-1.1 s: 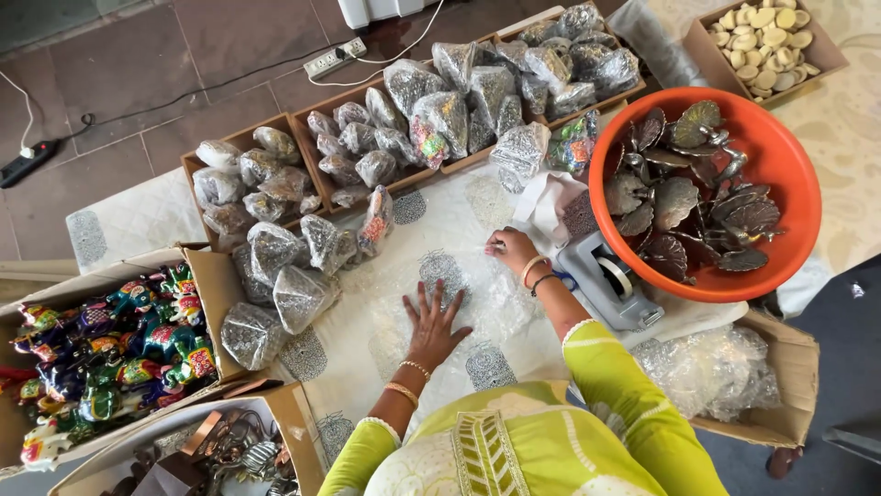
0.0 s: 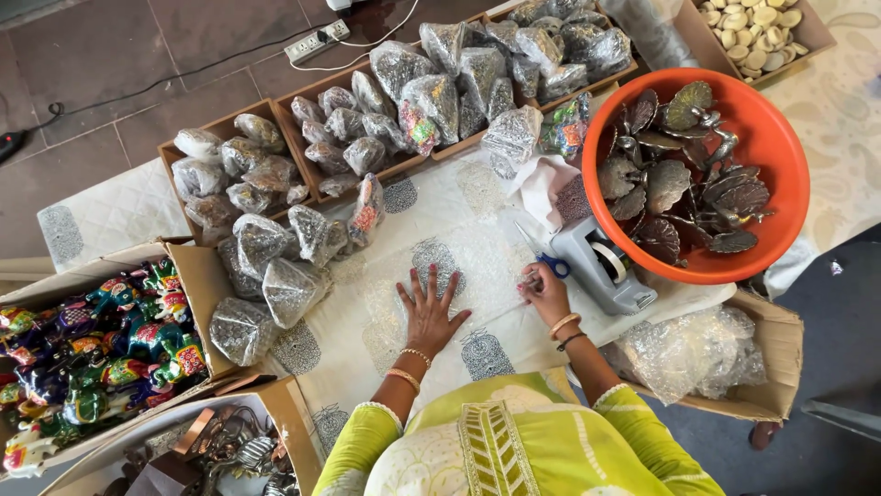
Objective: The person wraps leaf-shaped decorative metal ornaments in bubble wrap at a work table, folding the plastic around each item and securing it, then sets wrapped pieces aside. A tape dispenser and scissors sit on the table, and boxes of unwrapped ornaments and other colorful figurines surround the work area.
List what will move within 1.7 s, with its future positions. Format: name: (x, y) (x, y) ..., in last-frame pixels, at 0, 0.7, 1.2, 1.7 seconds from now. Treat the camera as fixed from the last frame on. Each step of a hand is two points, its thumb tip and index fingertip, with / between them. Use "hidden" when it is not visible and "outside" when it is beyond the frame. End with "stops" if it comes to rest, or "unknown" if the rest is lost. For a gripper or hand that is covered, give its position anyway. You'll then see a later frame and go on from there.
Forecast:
left hand: (471, 311)/(454, 273) (473, 312)/(456, 272) (435, 328)/(404, 292) (446, 300)/(424, 264)
right hand: (518, 286)/(524, 272) (523, 289)/(516, 277) (457, 287)/(455, 251) (454, 293)/(452, 256)

